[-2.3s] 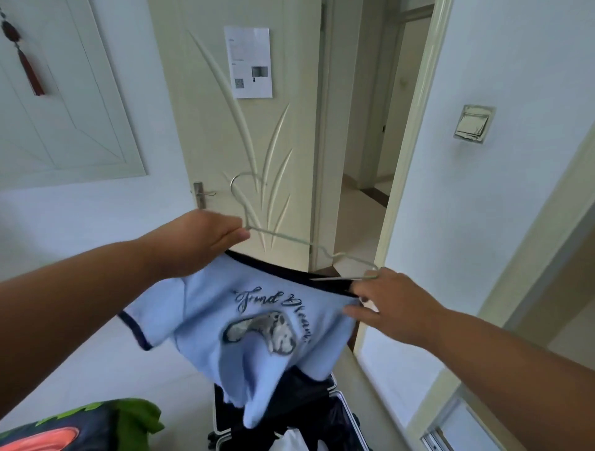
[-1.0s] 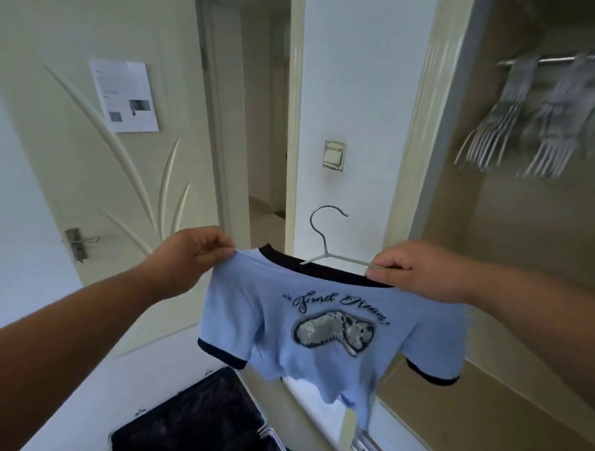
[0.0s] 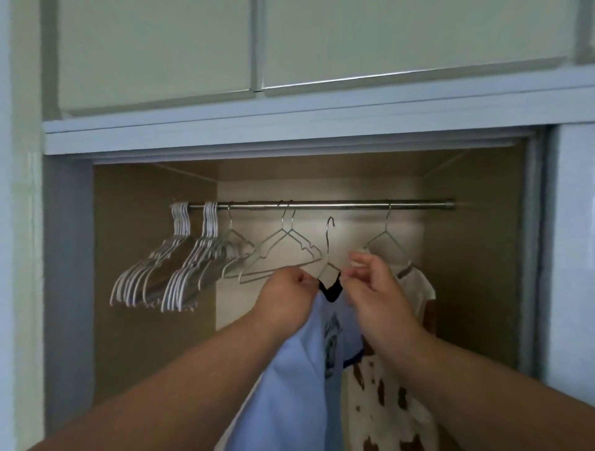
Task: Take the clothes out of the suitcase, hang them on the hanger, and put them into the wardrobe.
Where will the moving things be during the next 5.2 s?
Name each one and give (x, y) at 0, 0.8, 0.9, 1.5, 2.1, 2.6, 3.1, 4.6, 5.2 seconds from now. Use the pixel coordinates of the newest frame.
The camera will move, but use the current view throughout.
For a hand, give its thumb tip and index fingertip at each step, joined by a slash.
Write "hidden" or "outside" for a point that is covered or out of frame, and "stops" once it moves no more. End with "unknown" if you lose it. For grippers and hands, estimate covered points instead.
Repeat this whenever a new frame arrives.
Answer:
light blue T-shirt with dark trim: (302, 372) (351, 310) (346, 313) (336, 311) stops
pale green wire hanger: (328, 270) (360, 231) (362, 235) stops
left hand: (305, 282)/(303, 304) (349, 234)/(347, 246) (351, 239)/(347, 249) (315, 278)/(323, 287) outside unknown
right hand: (346, 276)/(347, 255) (421, 272)/(411, 274) (421, 277)/(412, 279) (363, 293)/(353, 296) outside outside unknown

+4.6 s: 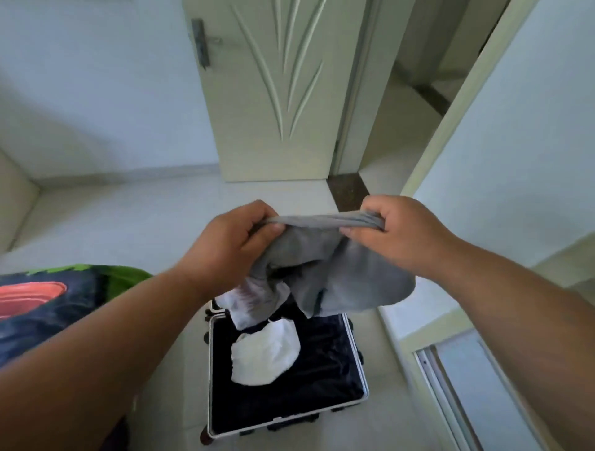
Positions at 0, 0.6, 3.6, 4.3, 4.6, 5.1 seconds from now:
left hand: (275, 227)/(275, 234) outside unknown

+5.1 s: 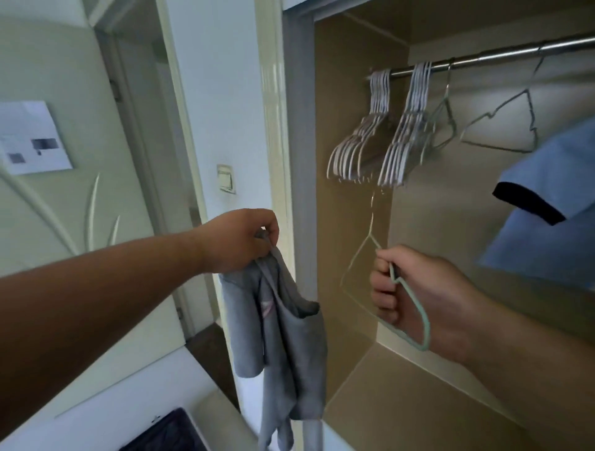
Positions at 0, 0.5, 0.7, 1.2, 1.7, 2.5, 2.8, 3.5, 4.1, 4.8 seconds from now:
gray T-shirt with cat print: (279, 339) (116, 406) (51, 394) outside outside outside outside outside (111, 414) (196, 394)
pale green wire hanger: (381, 274) (174, 293) (108, 317) outside outside outside outside outside (59, 303) (172, 288)
left hand: (262, 242)/(272, 244) (90, 286)/(114, 285) (18, 300)/(53, 284) outside outside outside outside outside outside (99, 327)/(97, 319)
right hand: (373, 256)/(387, 269) (198, 330)/(161, 331) (140, 365)/(99, 370) (23, 408)/outside outside (117, 280)/(91, 314) outside (42, 353)/(34, 362) (85, 293)/(121, 318) (206, 288)/(237, 306)

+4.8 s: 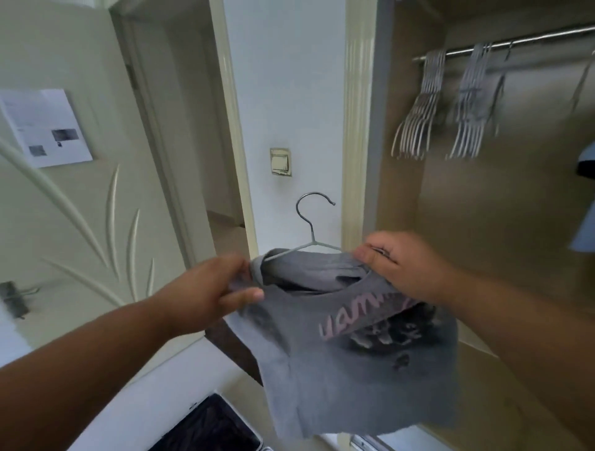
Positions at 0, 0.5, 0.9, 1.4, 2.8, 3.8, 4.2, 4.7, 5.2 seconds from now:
gray T-shirt with cat print: (349, 344) (406, 328) (503, 325) (582, 252) outside (561, 178) (561, 178) (561, 178) hidden
pale green wire hanger: (314, 253) (421, 233) (543, 224) outside outside outside outside hidden hidden
pale green wire hanger: (581, 86) (581, 86) (581, 86) (581, 86) (581, 86) outside (554, 133) (514, 296) outside
left hand: (265, 289)/(246, 285) (372, 237)/(345, 244) (525, 230)/(488, 226) outside outside (560, 76)/(553, 87) (552, 111)/(537, 117) (467, 311)/(473, 324) outside
right hand: (355, 249)/(375, 266) (506, 250)/(518, 260) (570, 241)/(594, 252) outside outside outside outside outside outside

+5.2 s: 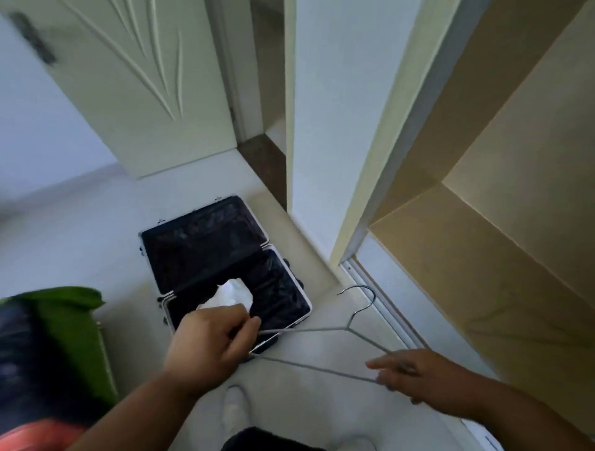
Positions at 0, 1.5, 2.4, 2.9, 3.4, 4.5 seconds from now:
pale green wire hanger: (339, 349) (251, 268) (250, 265) (259, 250) (251, 252) (259, 250)
white buttoned top with black trim: hidden (223, 309) (220, 296) (223, 275) (222, 290) (258, 289)
left hand: (254, 318)/(232, 343) (230, 337)/(225, 324) (208, 274)/(211, 274) (216, 255)/(219, 258) (206, 273)/(219, 274) (224, 283)/(228, 277)
right hand: (379, 370)/(370, 368) (251, 287)/(251, 296) (251, 284)/(251, 289) (243, 276)/(245, 271) (239, 282)/(241, 279) (262, 270)/(254, 270)

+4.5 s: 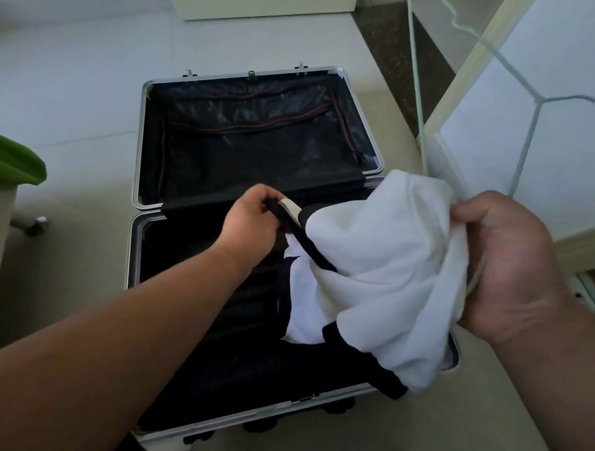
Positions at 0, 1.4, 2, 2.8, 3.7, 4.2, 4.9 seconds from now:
pale green wire hanger: (483, 116) (490, 111) (515, 99) hidden hidden hidden hidden
white buttoned top with black trim: (377, 274) (285, 288) (309, 279) hidden hidden hidden hidden
left hand: (274, 220)/(290, 208) (293, 231)/(278, 262) (242, 220)/(259, 203) unknown
right hand: (435, 215)/(405, 205) (358, 244)/(373, 225) (377, 225)/(381, 230) unknown

